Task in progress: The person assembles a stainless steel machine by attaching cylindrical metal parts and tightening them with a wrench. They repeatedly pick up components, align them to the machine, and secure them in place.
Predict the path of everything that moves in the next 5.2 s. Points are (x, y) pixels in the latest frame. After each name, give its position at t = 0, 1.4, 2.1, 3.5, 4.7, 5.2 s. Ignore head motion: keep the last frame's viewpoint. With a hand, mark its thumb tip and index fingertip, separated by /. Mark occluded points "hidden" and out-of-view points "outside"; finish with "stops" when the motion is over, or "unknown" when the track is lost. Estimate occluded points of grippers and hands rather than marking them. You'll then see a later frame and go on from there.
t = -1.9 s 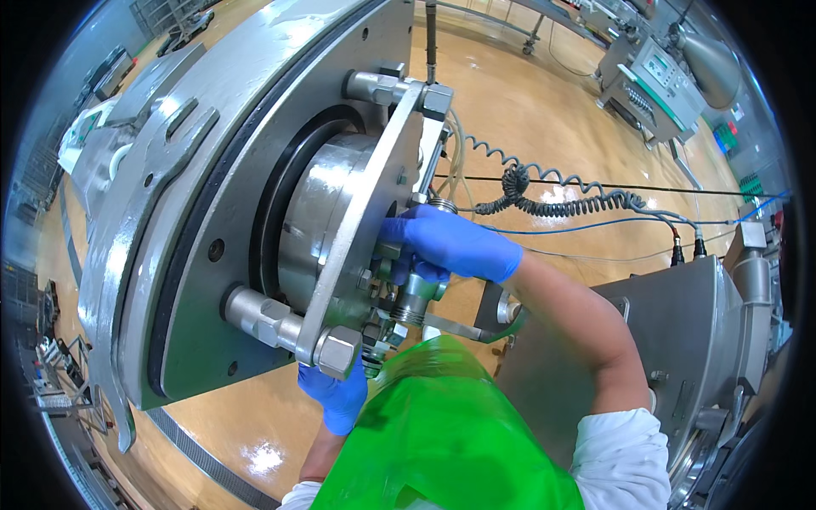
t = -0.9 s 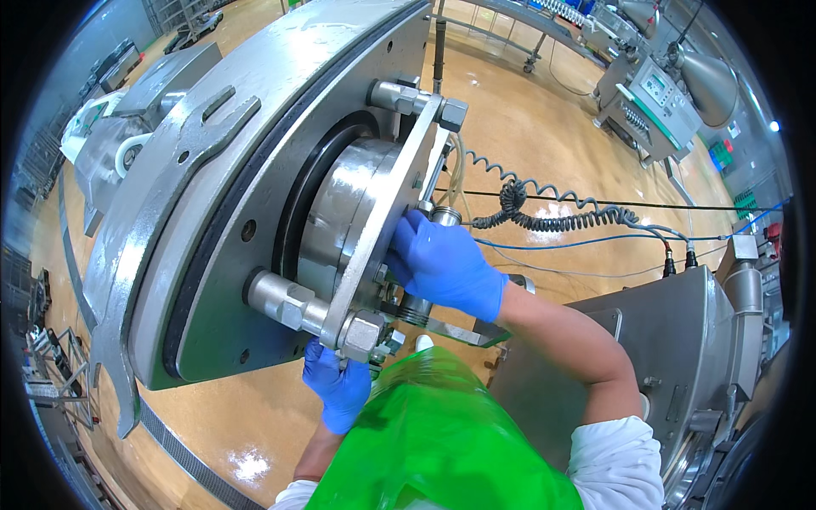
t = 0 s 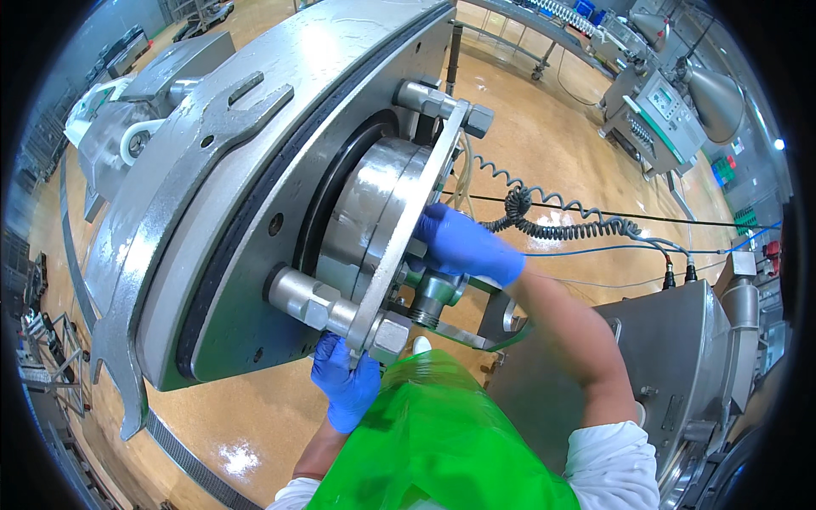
large flat double-ended steel wrench: (149, 226) (149, 226) (149, 226) (149, 226) (149, 226) (217, 358)
left hand: (369, 345)/(357, 324) (362, 338)/(354, 330) (367, 342)/(357, 325) (367, 341)/(358, 325) (339, 389)/(343, 369) (267, 401)/(271, 387)
right hand: (403, 227)/(398, 222) (399, 260)/(410, 245) (399, 256)/(408, 246) (397, 260)/(402, 246) (466, 349)/(563, 264) (174, 320)/(135, 301)

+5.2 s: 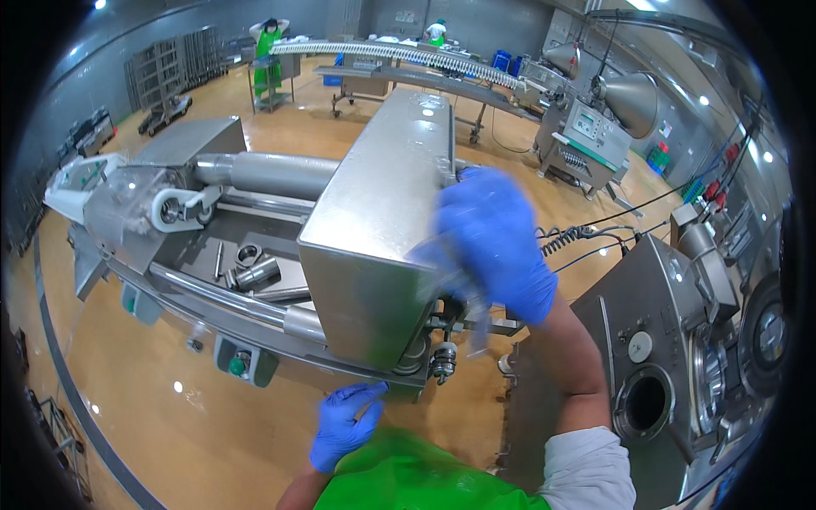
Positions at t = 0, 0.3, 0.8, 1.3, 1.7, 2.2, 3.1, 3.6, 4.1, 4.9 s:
large flat double-ended steel wrench: (462, 252) (631, 317) (565, 293) (537, 134) (594, 173) (575, 273) (548, 366) (497, 325) (546, 330) (386, 168)
left hand: (377, 404)/(381, 387) (343, 412)/(346, 400) (320, 314)/(311, 281) (356, 315)/(343, 280) (361, 292)/(351, 258) (357, 279)/(349, 250) (359, 269)/(349, 240) (371, 292)/(362, 260) (377, 308)/(378, 271) (233, 245)/(239, 240)
right hand: (437, 238)/(435, 217) (699, 332)/(672, 323) (589, 285)/(567, 280) (522, 116)/(514, 130) (609, 138)/(595, 143) (585, 272)/(570, 272) (576, 378)/(557, 368) (492, 312)/(489, 311) (579, 318)/(561, 324) (415, 142)/(439, 131)

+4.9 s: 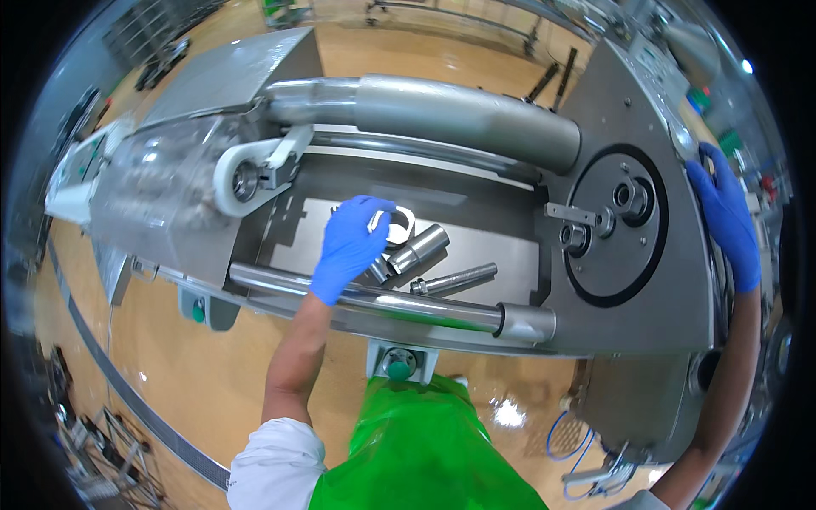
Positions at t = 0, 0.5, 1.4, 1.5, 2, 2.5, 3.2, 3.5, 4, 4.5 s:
large steel ring nut: (396, 224) (397, 219) (395, 240) (424, 259) (419, 231) (381, 227) (438, 329) (574, 404) (648, 325) (639, 270)
narrow steel tube with collar: (455, 279) (455, 279) (455, 279) (455, 279) (448, 278) (450, 278) (523, 401) (590, 418) (654, 351) (675, 288)
left hand: (385, 219)/(392, 210) (395, 242)/(390, 236) (373, 208)/(373, 226) (400, 222)/(412, 239) (393, 207)/(395, 228) (366, 216)/(378, 220) (410, 332)/(420, 299) (574, 391)/(575, 380) (648, 317)/(646, 311) (640, 263)/(630, 254)
right hand: (695, 163)/(700, 149) (665, 140)/(676, 99) (436, 276)/(436, 253) (441, 277)/(441, 256) (462, 278)/(469, 250) (469, 281)/(473, 269) (526, 425)/(522, 414) (584, 439)/(579, 430) (648, 373)/(642, 369) (678, 307)/(675, 300)

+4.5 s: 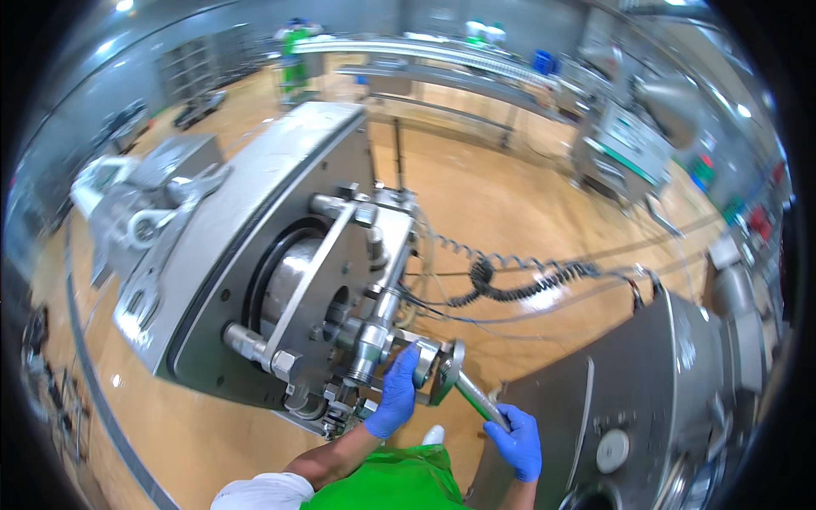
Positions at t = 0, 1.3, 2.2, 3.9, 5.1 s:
large steel ring nut: (425, 365) (432, 372) (439, 365) (423, 384) (429, 367)
narrow steel tube with collar: (474, 395) (449, 376) (443, 374) (424, 400) (437, 405)
left hand: (413, 355)/(416, 344) (408, 365)/(414, 354) (403, 360)/(415, 349) (402, 388)/(396, 385) (465, 424)/(471, 401)
right hand: (486, 425)/(492, 414) (458, 397)/(461, 373) (461, 392)/(465, 370) (461, 386)/(462, 408) (436, 292)/(433, 296)

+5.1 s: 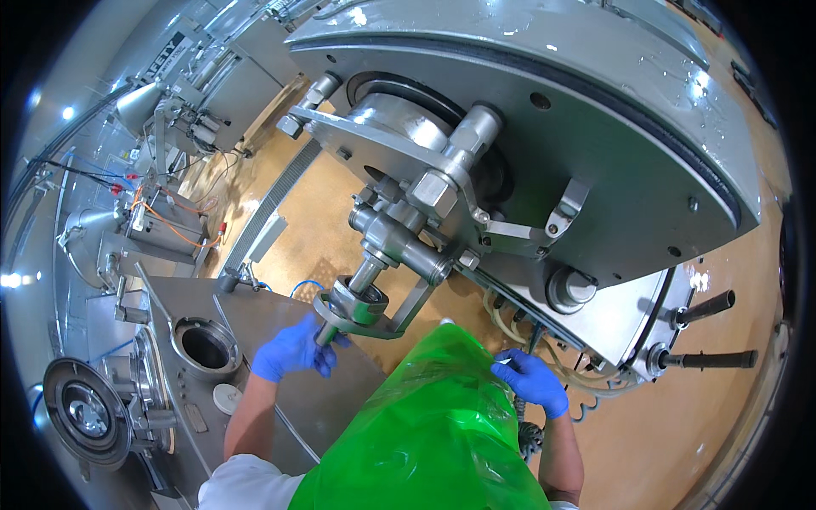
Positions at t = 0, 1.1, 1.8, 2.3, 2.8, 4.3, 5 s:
pneumatic cylinder with slotted rod: (685, 320) (685, 320) (685, 320) (685, 320) (685, 320) (685, 320) (668, 310)
bundle of coiled grey cables and hoses: (525, 427) (536, 449) (559, 440) (540, 436) (526, 443) (539, 436) (539, 436)
left hand: (305, 309)/(339, 336) (329, 345)/(317, 335) (461, 388)/(446, 376) (551, 349)/(553, 332) (558, 355)/(558, 346) (612, 375)/(618, 367) (696, 284)/(685, 269)
right hand: (495, 370)/(499, 366) (479, 410)/(487, 404) (581, 413)/(576, 409) (556, 449)/(548, 450) (496, 460)/(497, 459) (609, 448)/(606, 438) (648, 334)/(627, 335)

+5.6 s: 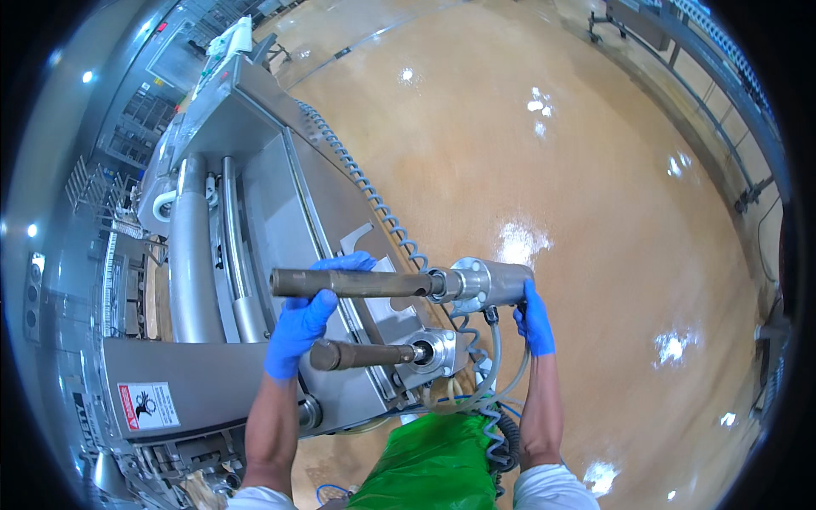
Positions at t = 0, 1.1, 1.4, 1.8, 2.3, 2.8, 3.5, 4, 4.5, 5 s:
pneumatic cylinder with slotted rod: (433, 283) (349, 459) (314, 459) (338, 444) (290, 456) (288, 463) (256, 472) (238, 480) (235, 481) (231, 482)
left hand: (333, 297)/(354, 259) (276, 460)/(277, 463) (259, 455)/(263, 458) (321, 479)/(322, 463) (252, 508)/(266, 495) (236, 508)/(250, 488) (243, 509)/(250, 489) (319, 506)/(323, 502) (293, 446)/(298, 437) (291, 446)/(298, 437)
right hand: (530, 278)/(517, 305) (557, 379)/(531, 365) (481, 386)/(460, 370) (440, 426)/(427, 407) (387, 452)/(375, 440) (351, 471)/(350, 451) (277, 494)/(256, 482) (266, 481)/(236, 462) (262, 482)/(234, 463) (249, 483)/(232, 461)

